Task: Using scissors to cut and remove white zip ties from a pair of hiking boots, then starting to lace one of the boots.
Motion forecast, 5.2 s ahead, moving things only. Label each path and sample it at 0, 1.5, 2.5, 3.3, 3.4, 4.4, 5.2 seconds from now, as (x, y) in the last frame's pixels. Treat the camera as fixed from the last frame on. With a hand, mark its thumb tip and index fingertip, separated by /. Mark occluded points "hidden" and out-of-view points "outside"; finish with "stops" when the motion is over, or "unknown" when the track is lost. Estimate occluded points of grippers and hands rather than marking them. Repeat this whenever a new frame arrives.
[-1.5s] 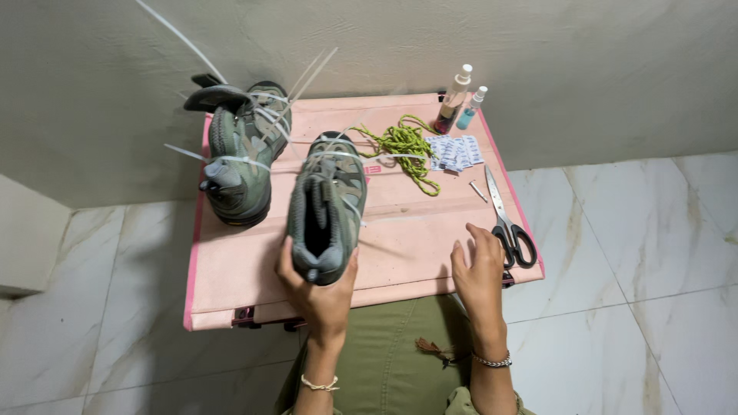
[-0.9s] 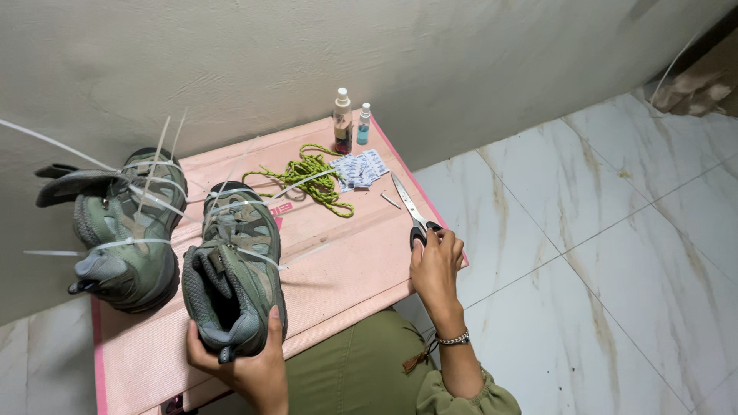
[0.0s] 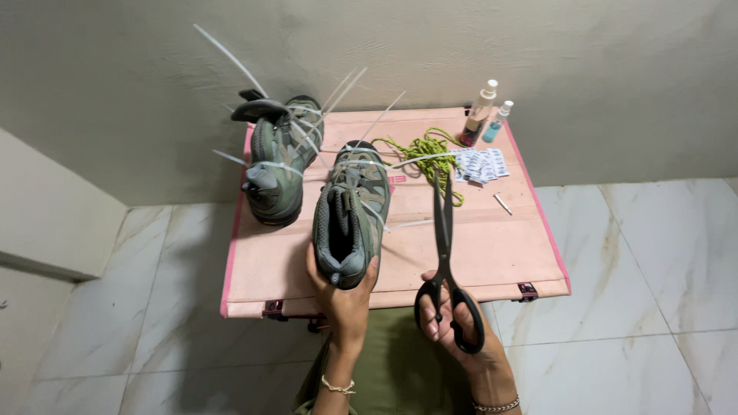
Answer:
gray-green hiking boot: (352, 214) (379, 221) (385, 216) (383, 220) (380, 222) (377, 227) (382, 241)
black-handled scissors: (445, 272) (410, 288) (427, 282) (481, 335) (500, 329) (471, 266) (476, 258)
left hand: (372, 259)/(312, 246) (381, 276)/(329, 240) (399, 277)/(342, 258) (352, 258)/(327, 209) (345, 260)/(324, 210) (380, 223)/(360, 181) (379, 233)/(377, 192)
right hand: (461, 308)/(424, 275) (423, 297)/(385, 295) (432, 287)/(409, 294) (495, 362)/(462, 344) (510, 357)/(481, 332) (484, 290)/(470, 273) (502, 272)/(490, 273)

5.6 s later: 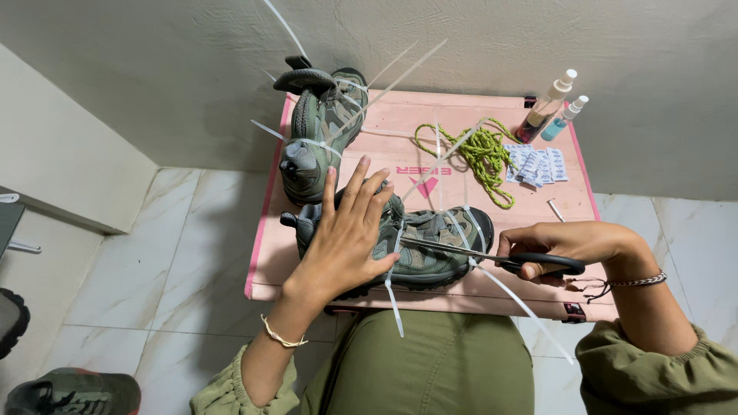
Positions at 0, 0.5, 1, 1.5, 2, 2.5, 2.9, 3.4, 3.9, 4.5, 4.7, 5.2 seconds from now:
black-handled scissors: (496, 257) (487, 253) (486, 246) (485, 255) (490, 250) (486, 254) (489, 255) (485, 262) (476, 274) (483, 271) (483, 267) (473, 268)
left hand: (399, 255)/(391, 191) (399, 257)/(392, 188) (401, 256)/(394, 189) (399, 256)/(397, 191) (398, 258)/(397, 195) (388, 222)/(392, 188) (391, 229)/(395, 195) (389, 227)/(393, 193) (389, 232)/(395, 196) (390, 226)/(398, 191) stops
right hand: (520, 273)/(515, 271) (520, 264)/(513, 273) (510, 258)/(499, 256) (507, 268)/(500, 262) (503, 276)/(512, 244) (498, 281)/(525, 258) (506, 277)/(523, 266) (498, 292)/(523, 267) (486, 295)/(507, 296) (487, 297)/(519, 298) (492, 293)/(529, 285) (479, 289)/(505, 291)

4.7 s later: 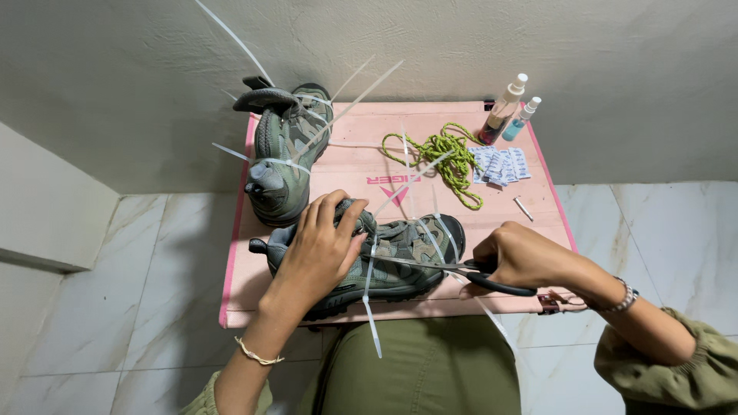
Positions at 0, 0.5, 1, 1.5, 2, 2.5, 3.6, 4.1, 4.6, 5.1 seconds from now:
black-handled scissors: (455, 270) (447, 271) (449, 280) (447, 281) (447, 286) (445, 283) (445, 286) (441, 291) (446, 291) (450, 276)
white zip tie: (371, 263) (371, 263) (371, 263) (371, 263) (371, 263) (371, 263) (371, 263) (363, 276) (364, 270) (364, 267)
left hand: (360, 237)/(364, 201) (361, 237)/(365, 205) (363, 238)/(366, 208) (361, 242)/(364, 214) (363, 242)/(364, 215) (362, 241)/(363, 216) (362, 242)/(363, 222) (368, 282)/(357, 272) (365, 275)/(358, 275) (366, 269)/(361, 277)
right hand: (467, 295)/(500, 282) (455, 292)/(480, 291) (458, 305)/(483, 298) (462, 302)/(482, 309) (456, 318)/(473, 305) (455, 303)/(477, 306) (454, 309)/(477, 312) (463, 297)/(472, 327) (460, 304)/(477, 328) (466, 280)/(486, 304)

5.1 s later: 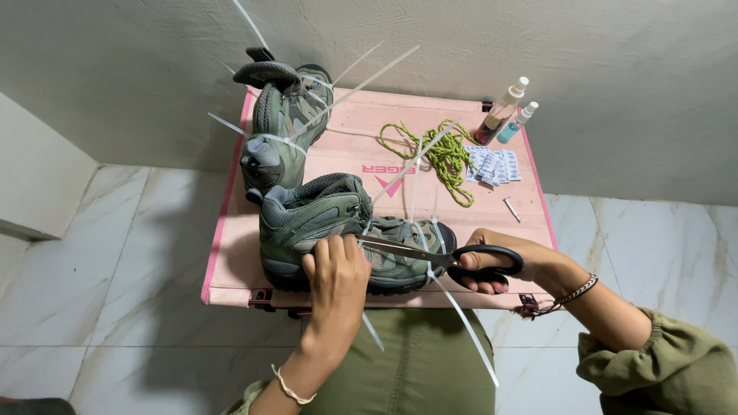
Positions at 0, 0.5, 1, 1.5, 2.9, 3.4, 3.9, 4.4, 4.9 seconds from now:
black-handled scissors: (444, 259) (444, 231) (444, 235) (441, 257) (445, 255) (445, 252) (445, 261) (435, 268) (440, 286)
white zip tie: (361, 243) (361, 227) (362, 232) (363, 242) (362, 242) (355, 244) (349, 242) (344, 315) (355, 297)
left hand: (361, 248)/(355, 255) (357, 235)/(355, 237) (358, 238)/(358, 238) (355, 258)/(362, 255) (365, 251)/(357, 254) (358, 249)/(355, 261) (361, 255)/(356, 264) (339, 263)/(335, 249) (355, 305)/(351, 308)
right hand: (460, 263)/(476, 289) (456, 253)/(476, 248) (463, 248)/(473, 258) (460, 269)/(470, 284) (447, 271)/(482, 282) (446, 265)/(486, 275) (454, 287)/(473, 295) (442, 299)/(454, 294) (430, 311)/(453, 304)

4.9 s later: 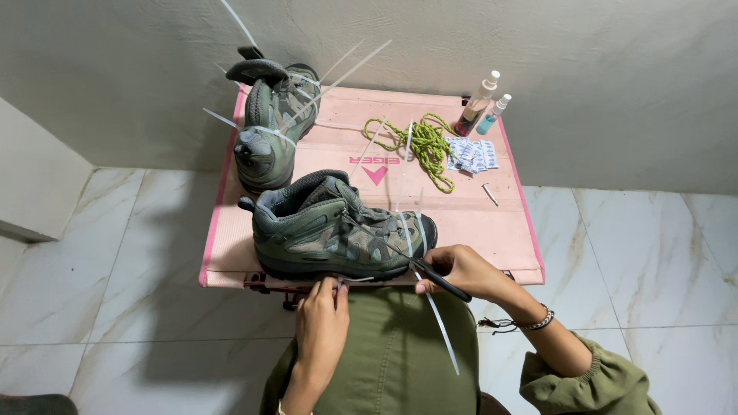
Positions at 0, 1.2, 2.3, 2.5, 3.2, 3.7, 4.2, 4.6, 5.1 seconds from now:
black-handled scissors: (422, 267) (427, 272) (438, 242) (443, 236) (428, 247) (427, 252) stops
white zip tie: (344, 281) (326, 283) (182, 169) (218, 172) (232, 198) (216, 205) (188, 224) (170, 257) (232, 186)
left hand: (344, 289)/(341, 292) (314, 291)/(342, 290) (168, 178)/(144, 198) (232, 168)/(224, 180) (240, 196)/(222, 189) (210, 211)/(190, 215) (183, 232)/(134, 246) (98, 294)/(117, 275) (208, 186)/(177, 185)
right hand: (413, 290)/(434, 283) (414, 293)/(431, 287) (430, 268)/(431, 277) (433, 259)/(438, 273) (417, 269)/(422, 281) (415, 272)/(419, 283) stops

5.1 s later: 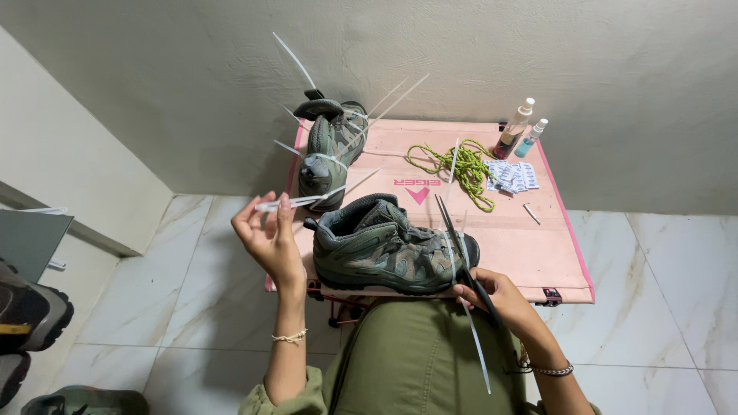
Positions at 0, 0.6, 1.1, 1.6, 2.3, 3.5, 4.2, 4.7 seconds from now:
gray-green hiking boot: (390, 248) (390, 248) (390, 248) (390, 248) (390, 248) (390, 248) (389, 247) (395, 230)
black-handled scissors: (466, 269) (465, 268) (476, 265) (475, 269) (493, 249) (483, 173) (499, 224) (495, 222)
white zip tie: (302, 202) (370, 134) (418, 179) (429, 183) (424, 147) (447, 161) stops
left hand: (284, 202)/(259, 202) (371, 145)/(348, 127) (388, 164)/(386, 152) (369, 193)/(381, 173) (407, 166)/(410, 149) (409, 200)/(418, 175) (456, 286)/(461, 284) (465, 269)/(461, 268)
right hand: (455, 288)/(463, 296) (454, 285)/(463, 293) (461, 282)/(471, 300) (461, 283)/(470, 297) (473, 266)/(470, 275) (452, 192)/(460, 196) (477, 231)/(482, 241) (473, 234)/(479, 244)

